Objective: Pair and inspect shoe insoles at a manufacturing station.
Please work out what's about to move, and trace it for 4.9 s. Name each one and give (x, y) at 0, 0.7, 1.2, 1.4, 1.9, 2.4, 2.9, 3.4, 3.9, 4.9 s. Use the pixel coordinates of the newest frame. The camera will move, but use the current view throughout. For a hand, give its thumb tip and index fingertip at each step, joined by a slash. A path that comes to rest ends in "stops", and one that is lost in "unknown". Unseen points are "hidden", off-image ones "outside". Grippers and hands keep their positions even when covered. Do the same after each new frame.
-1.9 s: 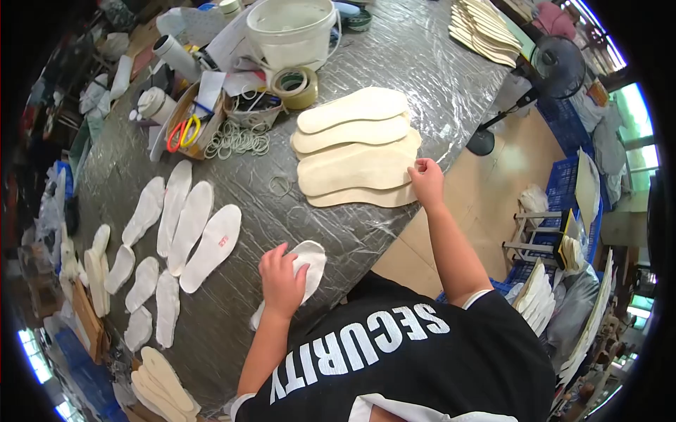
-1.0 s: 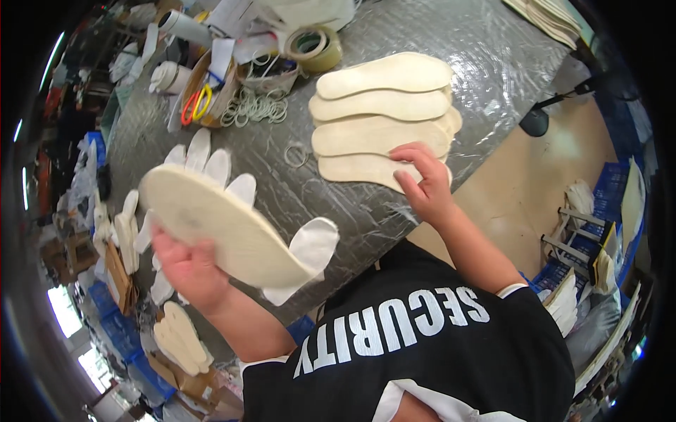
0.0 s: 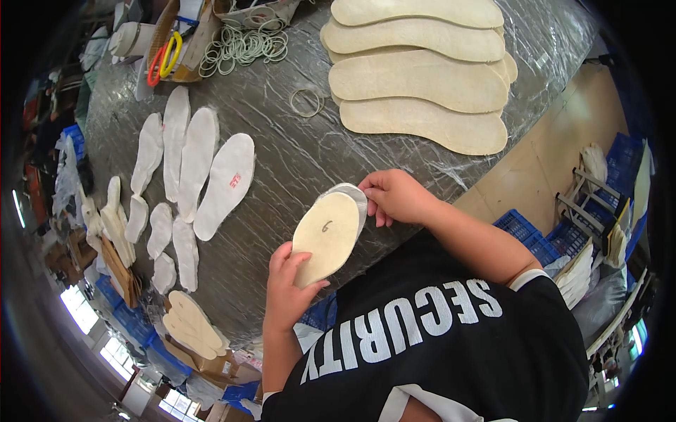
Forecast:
cream foam insole marked 6: (324, 239) (312, 241) (314, 246) (304, 248) (321, 241) (320, 239) (325, 234) (342, 213) (343, 211) (350, 207)
white fleece insole liner: (349, 211) (347, 221) (348, 225) (342, 228) (356, 223) (358, 224) (362, 221) (376, 207) (376, 205) (296, 262)
left hand: (323, 286)/(305, 257) (314, 286)/(297, 257) (319, 289)/(299, 260) (318, 289)/(295, 263) (322, 288)/(301, 260) (325, 287)/(304, 257) (326, 284)/(305, 253) (341, 262)/(325, 232) (347, 259)/(328, 228) (355, 253)/(336, 222)
right hand: (366, 194)/(358, 197) (348, 194)/(344, 201) (345, 194)/(341, 195) (344, 210)/(344, 209) (346, 200)/(341, 200) (348, 199)/(343, 200) (352, 192)/(345, 194) (397, 157)/(356, 170) (401, 156)/(363, 165) (383, 187)/(381, 168)

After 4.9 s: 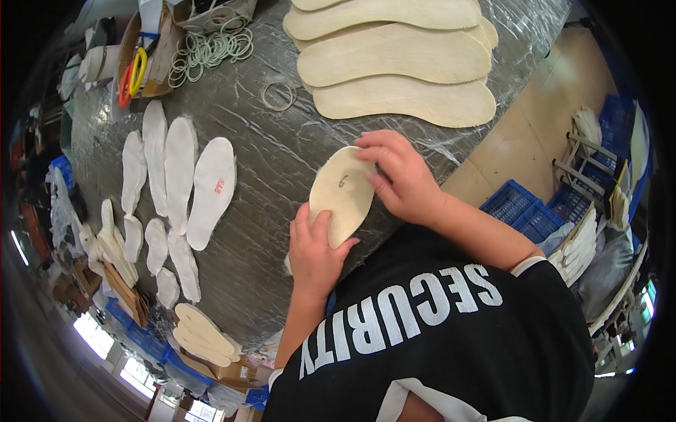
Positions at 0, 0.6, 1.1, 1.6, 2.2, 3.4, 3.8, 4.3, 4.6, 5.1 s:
cream foam insole marked 6: (341, 196) (330, 219) (327, 226) (329, 227) (339, 222) (355, 205) (339, 225) (339, 229) (341, 231) (362, 226)
white fleece insole liner: (292, 261) (298, 225) (293, 231) (299, 231) (283, 243) (285, 236) (310, 228) (309, 230) (276, 231) (375, 240)
left hand: (352, 243)/(327, 214) (296, 263)/(284, 249) (280, 245)/(289, 238) (289, 231)/(295, 231) (289, 237)/(299, 232) (293, 239)/(299, 238) (314, 261)/(294, 264) (293, 260)/(286, 258) (276, 264)/(264, 247) (340, 254)/(315, 250)
right hand: (370, 172)/(365, 153) (361, 236)/(329, 188) (315, 244)/(308, 242) (318, 240)/(313, 236) (317, 222)/(315, 215) (328, 212)/(327, 199) (340, 233)/(313, 198) (332, 238)/(322, 218) (317, 218)/(331, 217) (327, 238)/(333, 247)

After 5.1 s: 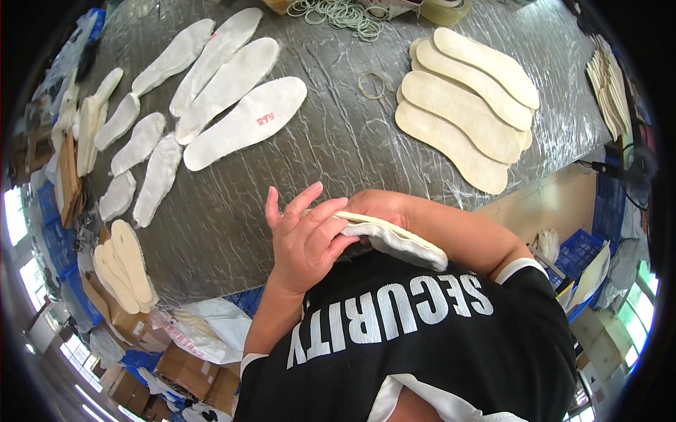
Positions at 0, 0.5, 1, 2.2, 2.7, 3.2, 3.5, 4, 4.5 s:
cream foam insole marked 6: (378, 224) (382, 231) (369, 225) (278, 220) (137, 264) stops
white fleece insole liner: (383, 239) (387, 246) (371, 239) (277, 211) (128, 265) stops
cream foam insole marked 6: (464, 112) (464, 112) (464, 112) (464, 112) (464, 112) (464, 112) (464, 112) (455, 106) (472, 85)
white fleece insole liner with red stamp: (245, 123) (245, 123) (245, 123) (245, 123) (245, 123) (313, 200) (353, 193) stops
left hand: (353, 238)/(342, 221) (356, 233)/(346, 227) (337, 230)/(326, 231) (283, 246)/(248, 227) (194, 201)/(181, 187) (245, 225)/(244, 220) (312, 154)/(316, 147) (461, 154)/(471, 132) (453, 79)/(456, 78)
right hand: (335, 222)/(335, 232) (335, 238)/(345, 242) (358, 213)/(356, 227) (411, 181)/(405, 152) (330, 117)/(342, 99) (371, 183)/(369, 175) (432, 170)/(449, 162) (507, 141)/(504, 139) (460, 155)/(487, 140)

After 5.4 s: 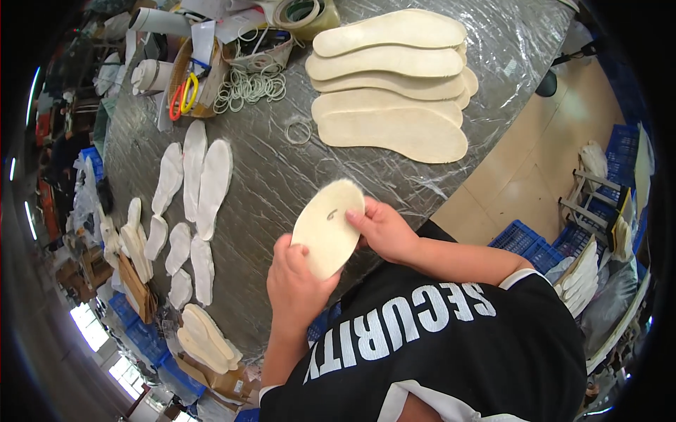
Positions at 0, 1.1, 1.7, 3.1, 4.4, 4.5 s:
cream foam insole marked 6: (327, 229) (326, 239) (326, 239) (320, 243) (304, 253) (299, 254)
white fleece insole liner with red stamp: (356, 190) (354, 226) (354, 226) (287, 268) (296, 247) (292, 248)
left hand: (338, 270)/(300, 248) (326, 282)/(309, 259) (327, 281)/(309, 258) (338, 282)/(316, 254) (292, 268)/(288, 266) (293, 270)/(289, 267)
right hand: (349, 206)/(335, 202) (363, 213)/(349, 211) (363, 213)/(349, 209) (356, 265)/(317, 231) (327, 235)/(318, 227) (316, 239)/(306, 230)

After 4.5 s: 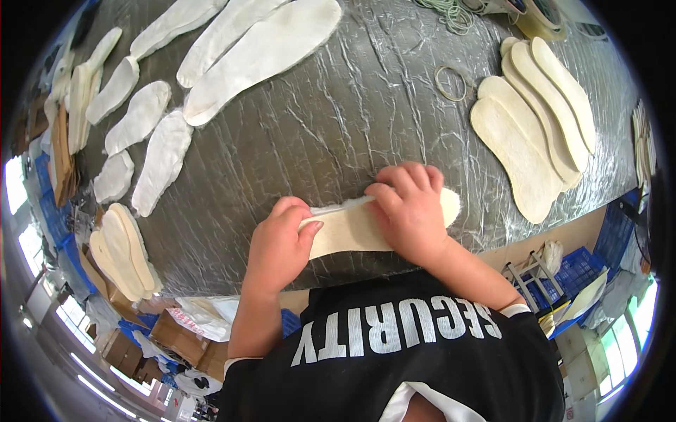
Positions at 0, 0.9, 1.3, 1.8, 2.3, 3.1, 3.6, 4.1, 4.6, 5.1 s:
cream foam insole marked 6: (364, 226) (382, 222) (384, 220) (388, 220) (392, 221) (398, 229) (388, 233) (379, 242) (370, 235) (377, 252)
white fleece insole liner with red stamp: (343, 205) (329, 208) (315, 211) (316, 215) (319, 221) (336, 232) (342, 238) (338, 233) (376, 258) (383, 270)
left hand: (314, 227)/(307, 218) (306, 213)/(309, 216) (308, 214)/(316, 218) (316, 217)/(326, 217) (320, 226)/(327, 229) (331, 238)/(335, 243) (330, 271)/(316, 248) (328, 250)/(324, 237) (370, 298)/(349, 264) (376, 286)/(367, 283)
right hand: (373, 207)/(373, 191) (342, 226)/(344, 220) (352, 212)/(353, 206) (356, 209)/(357, 202) (358, 210)/(359, 203) (354, 236)/(361, 228) (356, 261)/(350, 226) (347, 254)/(350, 233) (358, 230)/(350, 242) (356, 269)/(351, 274)

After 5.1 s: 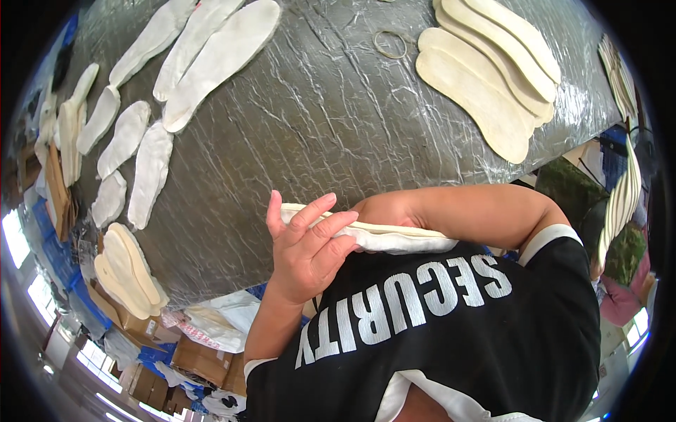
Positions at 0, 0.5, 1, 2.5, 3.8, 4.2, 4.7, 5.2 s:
cream foam insole marked 6: (364, 226) (363, 227) hidden (142, 265) stops
white fleece insole liner with red stamp: (372, 241) (363, 238) (349, 215) (132, 268) stops
cream foam insole marked 6: hidden hidden hidden (564, 176) (525, 138) (539, 160) (526, 228) (333, 240)
left hand: (357, 246)/(346, 243) (350, 238)/(338, 238) (317, 206)/(311, 211) (177, 191)/(166, 186) (478, 134)/(500, 110) (465, 150)/(475, 143) (417, 253)/(425, 228) (294, 255)/(269, 209)
right hand: (341, 239)/(337, 246) (340, 236)/(343, 233) (350, 208)/(357, 193) (344, 164)/(335, 147) (523, 156)/(530, 153) (540, 148)/(535, 136) (496, 185)/(494, 157) (397, 158)/(387, 155)

